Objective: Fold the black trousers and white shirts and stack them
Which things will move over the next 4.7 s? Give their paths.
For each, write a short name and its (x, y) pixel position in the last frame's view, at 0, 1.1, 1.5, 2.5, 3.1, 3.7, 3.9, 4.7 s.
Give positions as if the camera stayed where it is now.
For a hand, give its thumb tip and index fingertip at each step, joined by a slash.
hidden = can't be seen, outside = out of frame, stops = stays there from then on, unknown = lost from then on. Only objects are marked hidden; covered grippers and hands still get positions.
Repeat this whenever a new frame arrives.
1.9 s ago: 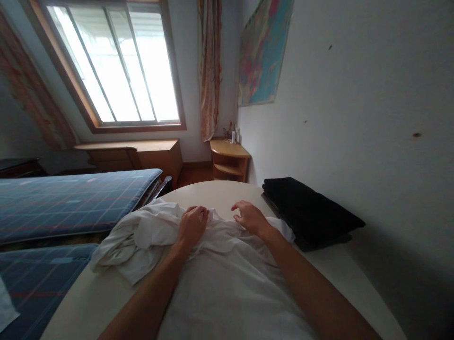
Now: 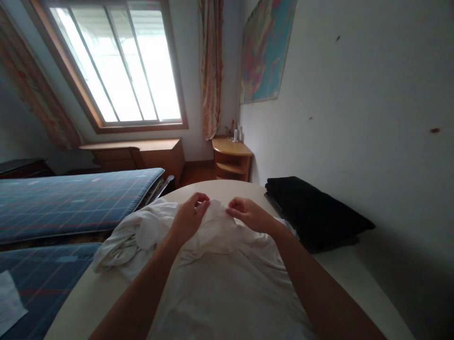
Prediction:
white T-shirt: (224, 279) (230, 282) (228, 281) (228, 282) (227, 282) (228, 272) (226, 271) (241, 281)
left hand: (208, 203)/(209, 202) (224, 211)/(224, 212) (215, 222)/(221, 222) (203, 212)/(202, 209) (199, 207)/(198, 207) (203, 209)/(199, 192) (199, 207)/(203, 187) (225, 216)/(233, 211)
right hand: (224, 210)/(228, 213) (225, 209)/(228, 212) (242, 208)/(238, 204) (241, 226)/(238, 218) (239, 212)/(239, 213) (250, 193)/(249, 189) (247, 200)/(246, 191) (261, 183)/(260, 183)

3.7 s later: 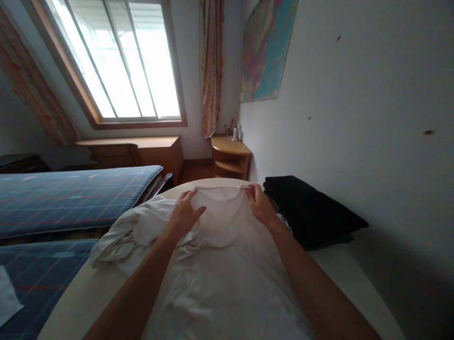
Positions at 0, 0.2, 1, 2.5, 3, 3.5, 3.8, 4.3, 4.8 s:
white T-shirt: (224, 269) (223, 268) (237, 277) (235, 291) (248, 278) (233, 268) (230, 262) (232, 267) (226, 276)
left hand: (201, 206)/(197, 190) (196, 204)/(201, 185) (222, 213)/(230, 208) (225, 191)/(224, 195) (195, 159)/(194, 166) unknown
right hand: (247, 192)/(246, 187) (245, 198)/(244, 190) (259, 182)/(257, 181) (255, 262)/(259, 263) (284, 170)/(282, 168) (275, 154)/(268, 152) (257, 188)/(251, 185) (244, 213)/(239, 209) (236, 274)/(235, 277)

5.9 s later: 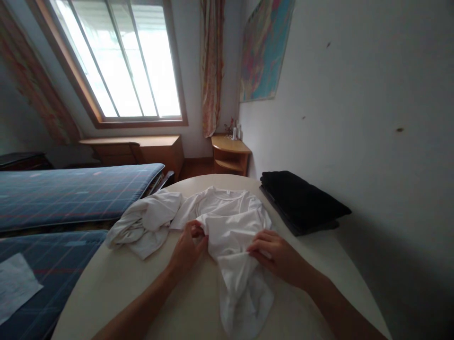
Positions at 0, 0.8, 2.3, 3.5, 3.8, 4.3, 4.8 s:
white T-shirt: (233, 244) (233, 238) (227, 227) (221, 241) (220, 257) (222, 272) (220, 268)
left hand: (206, 236)/(201, 226) (203, 230)/(193, 225) (178, 221)/(175, 206) (155, 250)/(154, 253) (162, 271)/(162, 267) (155, 291)/(156, 283) (174, 264)/(170, 258)
right hand: (251, 252)/(249, 255) (265, 260)/(259, 238) (289, 225)/(284, 218) (307, 260)/(300, 263) (314, 300)/(302, 298) outside outside

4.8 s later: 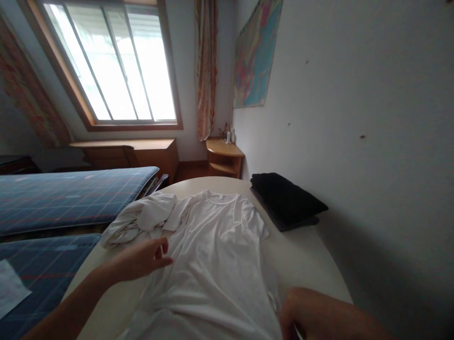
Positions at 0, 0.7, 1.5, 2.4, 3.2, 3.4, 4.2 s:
white T-shirt: (211, 262) (213, 255) (215, 250) (216, 242) (213, 245) stops
left hand: (168, 260)/(164, 256) (175, 198)/(177, 197) (211, 223)/(210, 214) (217, 226)/(215, 216) (212, 233)/(209, 218) (210, 233)/(207, 219) (219, 236)/(218, 218)
right hand: (285, 331)/(284, 332) (266, 211)/(267, 212) (233, 203)/(234, 201) (223, 195)/(223, 192) (248, 192)/(248, 190) (243, 199)/(246, 198) (247, 205)/(252, 204)

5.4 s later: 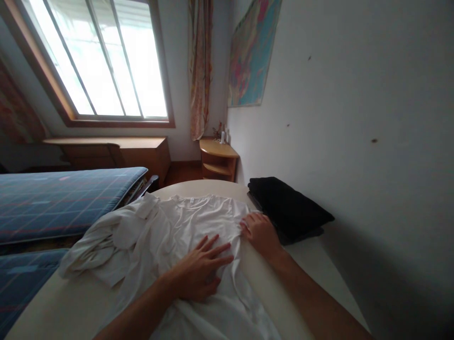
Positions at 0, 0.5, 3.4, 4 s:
white T-shirt: (199, 262) (202, 264) (193, 274) (199, 273)
left hand: (211, 281)/(236, 258) (196, 230)/(195, 218) outside (191, 223)/(189, 211)
right hand: (241, 224)/(241, 222) (231, 219)/(231, 209) (221, 232)/(223, 218) (203, 286)/(204, 250)

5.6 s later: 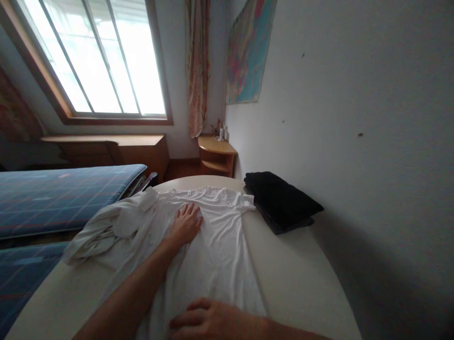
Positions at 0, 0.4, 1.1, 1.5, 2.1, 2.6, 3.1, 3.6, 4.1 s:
right hand: outside (213, 211)/(214, 202) (205, 194)/(208, 188) (212, 195)/(215, 189) (236, 194)/(237, 193) (237, 185)/(240, 186) (223, 185)/(223, 187) (224, 208)/(224, 208) (220, 209)/(221, 203)

